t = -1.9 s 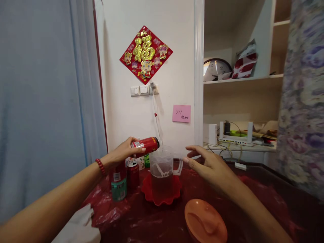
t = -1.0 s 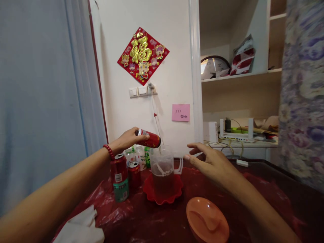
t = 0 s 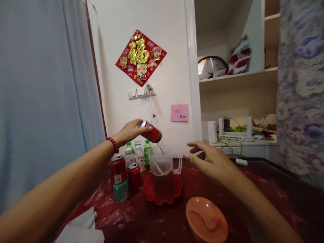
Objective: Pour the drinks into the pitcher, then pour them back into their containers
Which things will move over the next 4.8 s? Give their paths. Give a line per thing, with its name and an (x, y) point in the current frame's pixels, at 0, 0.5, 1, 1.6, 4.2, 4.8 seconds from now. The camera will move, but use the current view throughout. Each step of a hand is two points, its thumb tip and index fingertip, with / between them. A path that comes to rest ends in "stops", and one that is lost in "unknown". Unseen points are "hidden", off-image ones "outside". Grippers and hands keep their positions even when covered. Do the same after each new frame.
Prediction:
red drink can with black top band: (151, 132) (153, 134) (154, 143) (153, 145) (104, 190) (104, 190)
left hand: (152, 127)/(147, 127) (155, 129)/(151, 130) (157, 139)/(153, 133) (154, 140)/(150, 135) unknown
right hand: (186, 153)/(186, 146) (187, 153)/(187, 146) (187, 154)/(187, 147) (186, 156)/(186, 149) (187, 157)/(189, 152) (185, 139)/(189, 153)

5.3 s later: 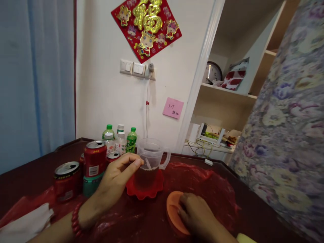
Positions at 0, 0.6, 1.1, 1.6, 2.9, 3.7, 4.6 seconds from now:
orange pitcher lid: (180, 212) (183, 159) (152, 140) (150, 146) (150, 149) stops
left hand: (142, 160)/(143, 166) (133, 137)/(134, 138) (150, 165)/(137, 142) (149, 166)/(143, 144) (151, 171)/(142, 148) stops
right hand: (184, 209)/(183, 210) (182, 154)/(178, 151) (153, 136)/(151, 137) (150, 144)/(148, 147) (143, 148)/(148, 152) (144, 148)/(149, 152) (142, 146)/(145, 150)

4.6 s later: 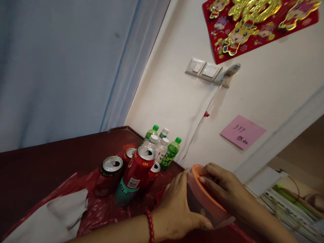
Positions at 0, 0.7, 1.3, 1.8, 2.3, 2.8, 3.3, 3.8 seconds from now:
orange pitcher lid: (208, 189) (210, 185) (216, 183) (216, 183) (216, 183) (216, 183) (265, 176) outside
clear plastic pitcher: (201, 208) (227, 230) outside outside outside (230, 230) outside hidden
right hand: (201, 176)/(202, 183) (236, 184)/(220, 176) unknown

